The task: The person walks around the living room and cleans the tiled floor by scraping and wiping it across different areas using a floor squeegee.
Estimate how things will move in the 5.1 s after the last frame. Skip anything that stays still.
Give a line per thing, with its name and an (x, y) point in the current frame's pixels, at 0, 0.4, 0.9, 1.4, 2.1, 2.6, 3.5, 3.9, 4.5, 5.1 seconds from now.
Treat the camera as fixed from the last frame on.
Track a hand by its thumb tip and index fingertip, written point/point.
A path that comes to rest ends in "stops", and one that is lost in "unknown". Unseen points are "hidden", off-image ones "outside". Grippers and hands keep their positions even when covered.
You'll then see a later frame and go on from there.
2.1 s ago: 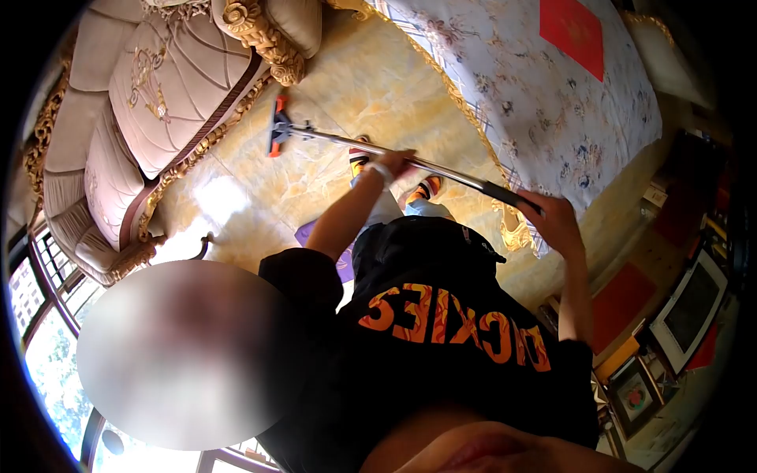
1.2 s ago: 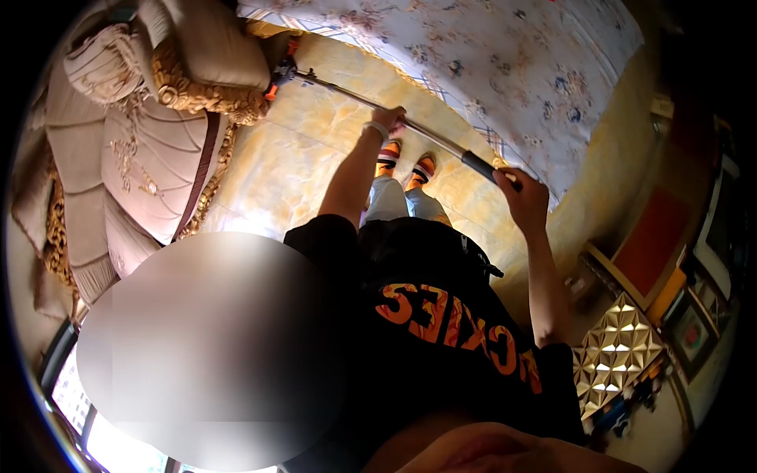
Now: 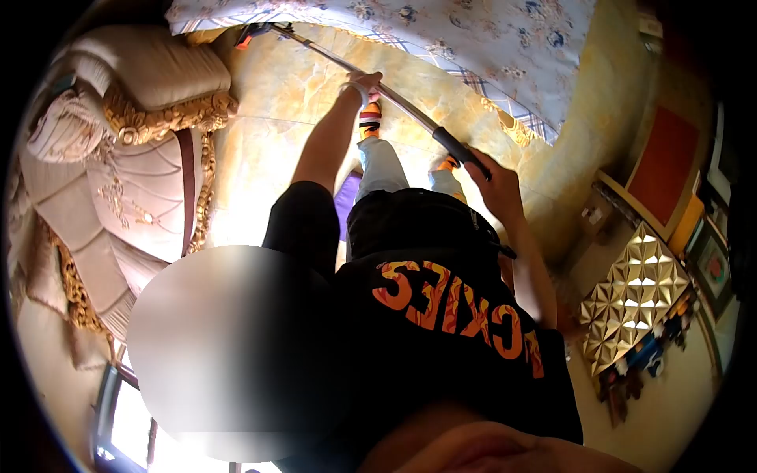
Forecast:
floor squeegee with metal pole and orange-grey head: (376, 86) (503, 156) (561, 193) (428, 158) (542, 212) (564, 212) (444, 273) (481, 246) (516, 224) (466, 270)
purple cushion with lotus design: (348, 201) (348, 201) (348, 201) (348, 201) (348, 201) (348, 201) (336, 278) (318, 268) stops
left hand: (380, 76)/(372, 78) (516, 155)/(513, 164) (588, 200)/(579, 200) (403, 131)/(400, 135) (537, 186)/(534, 189) (559, 183)/(558, 183) (416, 245)/(420, 245) (471, 215)/(466, 215) (516, 202)/(516, 199) (452, 246)/(447, 246)
right hand: (470, 165)/(474, 154) (593, 247)/(593, 237) (655, 270)/(652, 275) (536, 203)/(533, 188) (623, 250)/(618, 237) (661, 245)/(657, 237) (529, 286)/(519, 283) (579, 278)/(573, 267) (635, 237)/(640, 234) (525, 283)/(529, 275)

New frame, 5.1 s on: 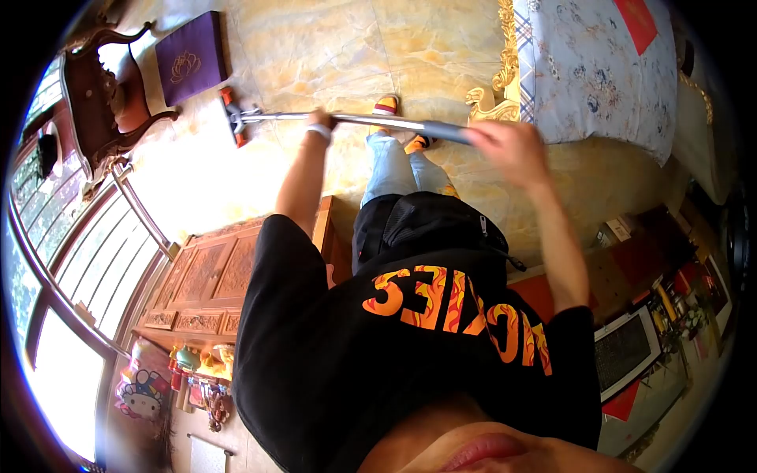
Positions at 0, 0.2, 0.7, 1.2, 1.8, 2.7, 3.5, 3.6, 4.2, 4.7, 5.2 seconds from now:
floor squeegee with metal pole and orange-grey head: (349, 118) (456, 132) (489, 150) outside outside outside outside outside hidden hidden (130, 1)
left hand: (339, 116)/(330, 114) (463, 140)/(462, 131) (498, 154)/(486, 151) (344, 73)/(349, 76) (287, 186)/(295, 183) (175, 114)/(180, 115) (181, 86)/(188, 90) (183, 79)/(189, 80) (137, 57)/(149, 53) unknown
right hand: (475, 138)/(483, 141) (624, 215)/(623, 219) (580, 285)/(576, 291) (393, 54)/(396, 31) (585, 21)/(580, 12) unknown

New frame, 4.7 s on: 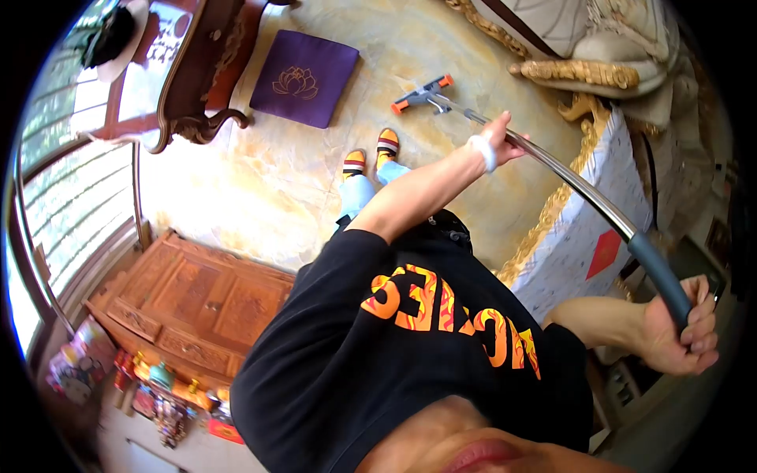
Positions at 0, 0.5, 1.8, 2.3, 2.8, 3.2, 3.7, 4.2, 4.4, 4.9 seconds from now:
floor squeegee with metal pole and orange-grey head: (538, 154) (484, 201) (376, 312) (444, 327) (524, 367) (471, 364) (341, 348) (441, 366) (492, 377) (522, 387)
left hand: (509, 122)/(506, 136) (472, 161)/(471, 161) (353, 255)/(350, 254) (425, 280)/(427, 286) (526, 339)/(524, 342) (465, 317)/(464, 319) (307, 307)/(311, 304) (415, 321)/(418, 325) (479, 343)/(477, 348) (515, 357)/(513, 358)
right hand: (709, 352)/(691, 349) (563, 358)/(549, 363) (450, 383)/(451, 384) (500, 390)/(502, 390) (559, 431)/(554, 429) (525, 429)/(527, 425) (389, 402)/(393, 398) (486, 412)/(489, 411) (523, 421)/(525, 420) (538, 431)/(536, 431)

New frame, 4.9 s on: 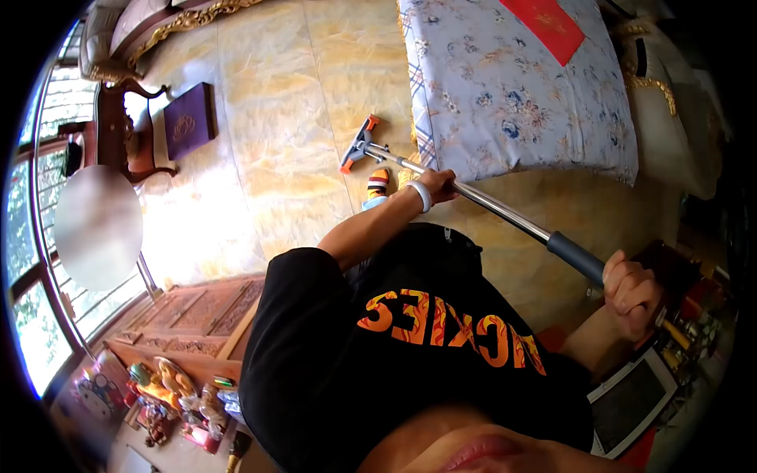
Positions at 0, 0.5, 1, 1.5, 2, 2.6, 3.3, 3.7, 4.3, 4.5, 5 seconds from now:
floor squeegee with metal pole and orange-grey head: (467, 192) (383, 103) (456, 167) (402, 109) (372, 0) (364, 155) (376, 0) (300, 67) (296, 76) (337, 28) (346, 21)
left hand: (454, 172)/(450, 176) (383, 97)/(382, 102) (458, 165)/(462, 171) (414, 127)/(413, 130) (351, 53)/(352, 62) (374, 183)/(370, 184) (349, 37)/(343, 46) (302, 83)/(300, 88) (291, 86)/(292, 87) (298, 27)/(298, 28) (277, 33)/(275, 34)
right hand: (628, 301)/(624, 307) (444, 200)/(445, 193) (548, 284)/(550, 260) (457, 212)/(466, 197) (394, 54)/(405, 47) (327, 311)/(347, 302) (342, 58)/(361, 58) (213, 143)/(235, 142) (218, 144)/(233, 147) (285, 76)/(299, 75) (311, 52)/(324, 50)

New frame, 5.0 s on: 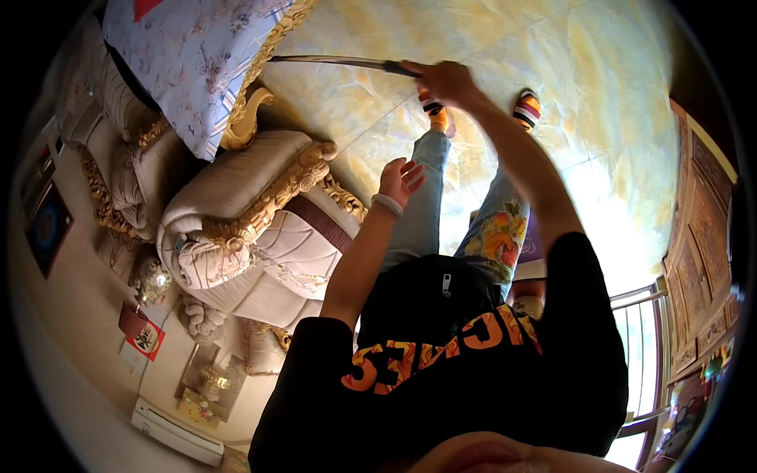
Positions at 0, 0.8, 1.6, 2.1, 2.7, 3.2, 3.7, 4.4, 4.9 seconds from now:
floor squeegee with metal pole and orange-grey head: (331, 59) (453, 79) (508, 131) (473, 67) (497, 49) (508, 162) outside (583, 180) (635, 214)
left hand: (403, 160)/(405, 161) (436, 156)/(437, 161) (450, 169)/(452, 169) (413, 160)/(415, 159) (435, 172)/(437, 171) (445, 171)/(447, 168) (405, 165)/(408, 162) (575, 182)/(567, 190) (591, 140)/(592, 145)
right hand: (421, 84)/(408, 65) (569, 198)/(575, 195) (598, 296)/(602, 297) (549, 203)/(555, 203) (564, 177)/(566, 176) (534, 347)/(536, 346) (521, 66)/(525, 58) (600, 363)/(601, 363) unknown

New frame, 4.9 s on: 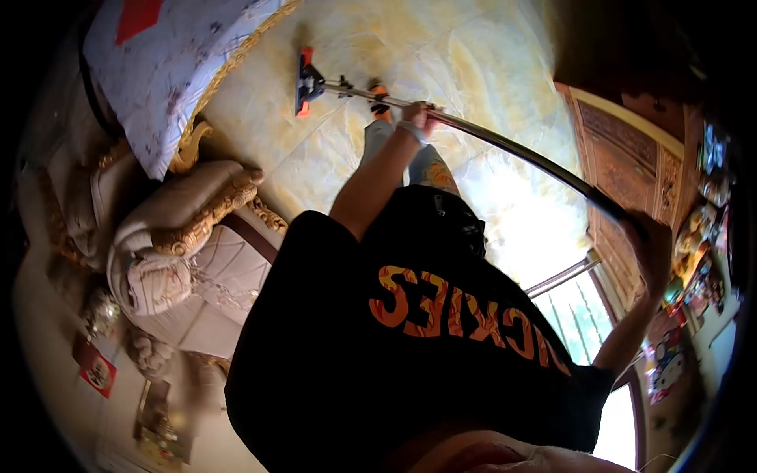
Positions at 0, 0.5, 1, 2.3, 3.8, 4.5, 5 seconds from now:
floor squeegee with metal pole and orange-grey head: (444, 118) (291, 121) outside hidden hidden hidden hidden
left hand: (426, 102)/(426, 105) (287, 130)/(297, 126) (404, 28)/(412, 33) unknown
right hand: (625, 222)/(628, 217) (325, 95)/(323, 80) outside unknown

